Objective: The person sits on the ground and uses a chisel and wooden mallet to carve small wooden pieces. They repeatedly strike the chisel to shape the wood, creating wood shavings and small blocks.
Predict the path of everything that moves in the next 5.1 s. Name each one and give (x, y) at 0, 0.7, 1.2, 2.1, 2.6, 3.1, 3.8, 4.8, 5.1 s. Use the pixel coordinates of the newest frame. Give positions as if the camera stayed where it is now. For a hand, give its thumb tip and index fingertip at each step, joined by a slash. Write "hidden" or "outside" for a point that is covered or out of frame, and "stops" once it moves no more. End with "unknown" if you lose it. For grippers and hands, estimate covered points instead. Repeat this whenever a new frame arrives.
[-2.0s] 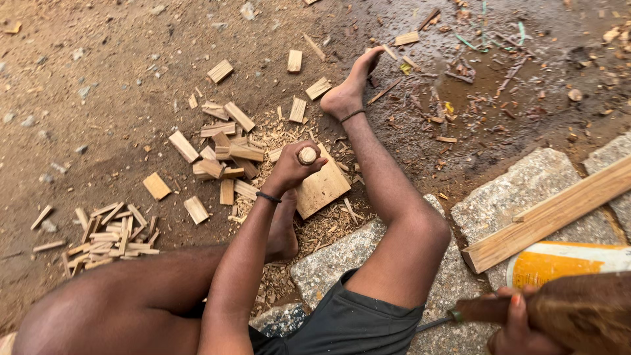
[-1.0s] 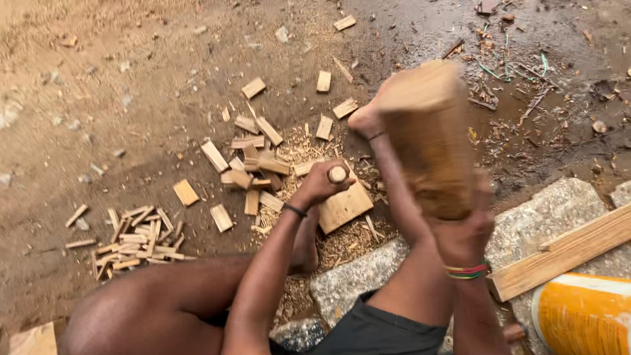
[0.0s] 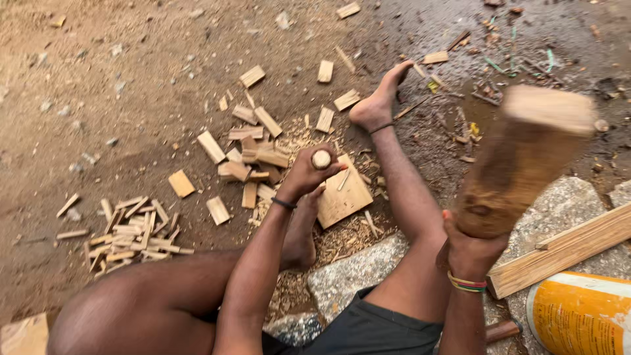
wide-bladed chisel with wooden handle: (320, 161) (335, 175) (331, 167) (329, 172) (328, 176) (331, 178) (313, 174) (285, 164) (280, 168)
large wooden mallet: (513, 177) (498, 194) (478, 213) (354, 194) (395, 198) (411, 203) (394, 224) (346, 238) (346, 238)
left hand: (345, 167)/(334, 162) (355, 180)/(347, 174) (350, 176)/(337, 170) (347, 182)/(340, 152) (346, 184)/(337, 178) (350, 188)/(341, 181) (334, 179)/(327, 176) (306, 162)/(297, 163) (301, 166)/(293, 168)
right hand: (443, 213)/(492, 201) (437, 219)/(488, 211) (456, 204)/(507, 197) (392, 208)/(425, 170) (404, 226)/(450, 194) (416, 219)/(476, 193) (404, 256)/(430, 214) (323, 179)/(331, 198) (311, 189)/(310, 201)

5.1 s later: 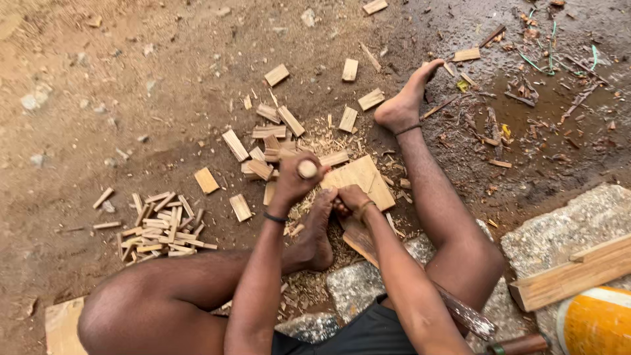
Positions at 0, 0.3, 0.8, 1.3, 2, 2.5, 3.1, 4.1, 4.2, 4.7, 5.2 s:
wide-bladed chisel with wooden handle: (307, 171) (303, 172) (302, 174) (302, 173) (312, 170) (326, 172) (353, 174) (333, 162) (331, 157) (334, 171) (340, 174)
large wooden mallet: (370, 250) (370, 250) (370, 250) (370, 250) (370, 250) (370, 250) (370, 250) (382, 256) (378, 257) (382, 258) (449, 201)
left hand: (328, 169)/(319, 171) (322, 171)/(313, 170) (320, 172)/(309, 170) (319, 172)/(309, 169) (328, 165)/(317, 164) (345, 166)/(332, 166) (375, 175)/(364, 171) (353, 169)/(345, 166) (351, 164)/(343, 162) (354, 176)/(345, 173) (359, 180)/(348, 176)
right hand: (338, 190)/(337, 202) (345, 177)/(343, 172) (337, 189)/(337, 181) (338, 190)/(336, 181) (340, 192)/(338, 179) (347, 184)/(345, 174) (394, 185)/(390, 181) (383, 280)/(400, 236) (390, 298)/(397, 245) (398, 288)/(415, 229) (424, 247)/(518, 201)

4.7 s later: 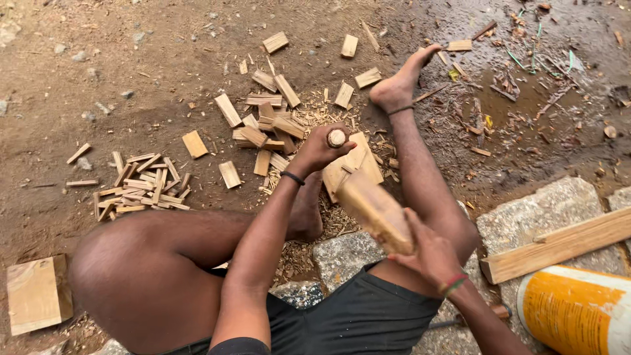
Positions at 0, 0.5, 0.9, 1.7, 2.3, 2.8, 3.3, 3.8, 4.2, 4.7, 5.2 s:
wide-bladed chisel with wooden handle: (335, 140) (340, 144) (337, 150) (317, 136) (405, 129) (275, 95) (76, 133) (86, 134) (82, 147) (108, 155) (113, 147)
large wooden mallet: (385, 220) (494, 131) (378, 155) (461, 224) (478, 297) (467, 269) stops
short split wooden peg: hidden hidden hidden hidden (359, 175) (359, 175) (359, 175) (341, 179) (353, 166) hidden hidden
left hand: (355, 147)/(346, 143) (359, 151)/(348, 147) (354, 157)/(349, 147) (339, 135)/(331, 137) (439, 136)/(425, 120) (351, 94)/(333, 97) (139, 130)/(133, 116) (140, 139)/(140, 126) (134, 145)/(129, 131) (157, 150)/(151, 141) (161, 141)/(156, 131)
right hand: (388, 255)/(407, 202) (432, 206)/(527, 162) (377, 206)/(404, 154) (435, 257)/(483, 226) (451, 310)/(494, 298) (479, 256)/(487, 249) (364, 156)/(375, 146) (335, 180)/(336, 156) (346, 167)/(349, 157) (333, 174)/(348, 166) (329, 179)/(341, 164)

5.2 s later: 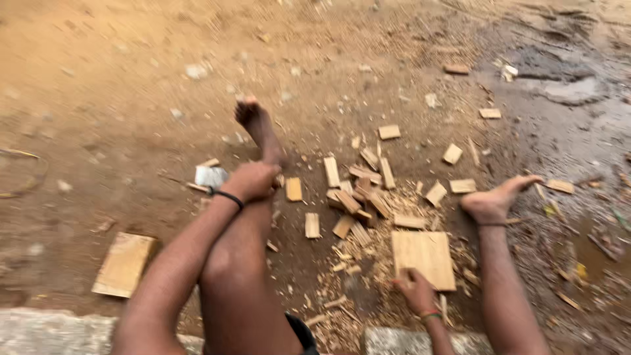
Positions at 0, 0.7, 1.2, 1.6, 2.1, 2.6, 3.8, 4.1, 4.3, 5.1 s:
wide-bladed chisel with wooden handle: (237, 178) (228, 172) (226, 165) (223, 165) (222, 168) (226, 171) (361, 119) (434, 196) (393, 175) (387, 162)
small rectangular wood block: (388, 131) (388, 131) (388, 131) (388, 131) (388, 131) (391, 138) (462, 256) (436, 257) (430, 257) (419, 254)
small rectangular wood block: (436, 193) (436, 193) (436, 193) (436, 193) (417, 196) hidden (435, 196) stops
left hand: (271, 188)/(272, 178) (264, 182)/(265, 172) (263, 177)/(262, 165) (260, 177)/(255, 164) (259, 177)/(252, 167) (258, 181)/(255, 169) (409, 135)/(399, 139) (494, 224)/(473, 218) (444, 204)/(430, 199) (426, 185)/(417, 178)
right hand: (389, 276)/(404, 266) (309, 239)/(321, 228) (395, 216)/(400, 212) (445, 191)/(457, 187) (415, 189)/(427, 187) (394, 145)/(393, 130) (457, 259)/(457, 253) (429, 259)/(433, 249) (424, 259)/(428, 249) (410, 259)/(407, 246)

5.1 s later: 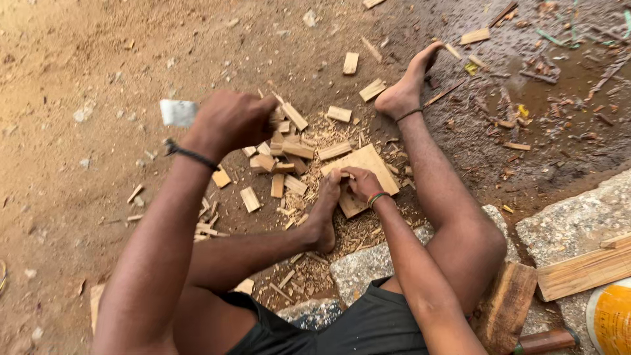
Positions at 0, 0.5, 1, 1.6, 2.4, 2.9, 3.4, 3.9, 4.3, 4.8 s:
wide-bladed chisel with wooden handle: (217, 116) (332, 140) (345, 151) (348, 153) (359, 163) (358, 158) (354, 162) (351, 165) (345, 157) (363, 167)
large wooden mallet: (504, 313) (504, 313) (510, 328) (509, 326) (555, 299) (628, 291) (374, 185) (431, 196) (454, 224) (434, 216)
left hand: (274, 115)/(262, 113) (346, 145)/(337, 131) (366, 148)/(358, 141) (370, 158)/(362, 151) (377, 171)/(368, 162) (378, 170)/(370, 161) (373, 178)/(375, 169) (368, 176)/(359, 170) (365, 166)/(357, 160) (378, 178)/(372, 171)
right hand: (352, 181)/(343, 171) (374, 165)/(378, 151) (524, 333)/(520, 346) (478, 342)/(518, 352) (495, 324)/(507, 329) (553, 274)/(589, 279) (412, 234)/(430, 212) (430, 248)/(462, 240) (442, 283)/(463, 279) (431, 275)/(451, 269)

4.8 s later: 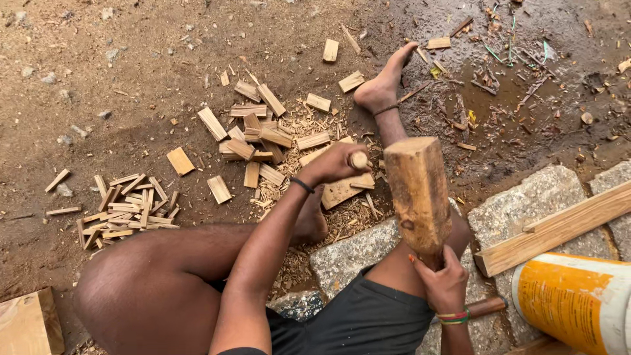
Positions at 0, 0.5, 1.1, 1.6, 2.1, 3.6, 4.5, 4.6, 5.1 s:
wide-bladed chisel with wooden handle: (356, 161) (346, 155) (333, 156) (325, 140) (324, 145) (329, 142) (332, 146) (333, 146) (339, 155)
large wooden mallet: (420, 207) (434, 166) (459, 225) (471, 284) (468, 277) (468, 277) (462, 281) (462, 284) (486, 289)
left hand: (371, 172)/(363, 165) (361, 168)/(354, 159) (351, 166)/(344, 162) (351, 144)/(339, 138) (344, 145)/(333, 140) (352, 141)/(343, 139) (348, 153)/(337, 149) (351, 154)/(341, 149) (357, 164)/(346, 158)
right hand: (417, 259)/(432, 252) (420, 225)/(445, 210) (439, 275)/(460, 260) (456, 305)/(477, 308) (388, 194)/(395, 179) (495, 269)/(501, 272) (439, 300)/(485, 296) (438, 296)/(479, 295) (517, 304)/(474, 294)

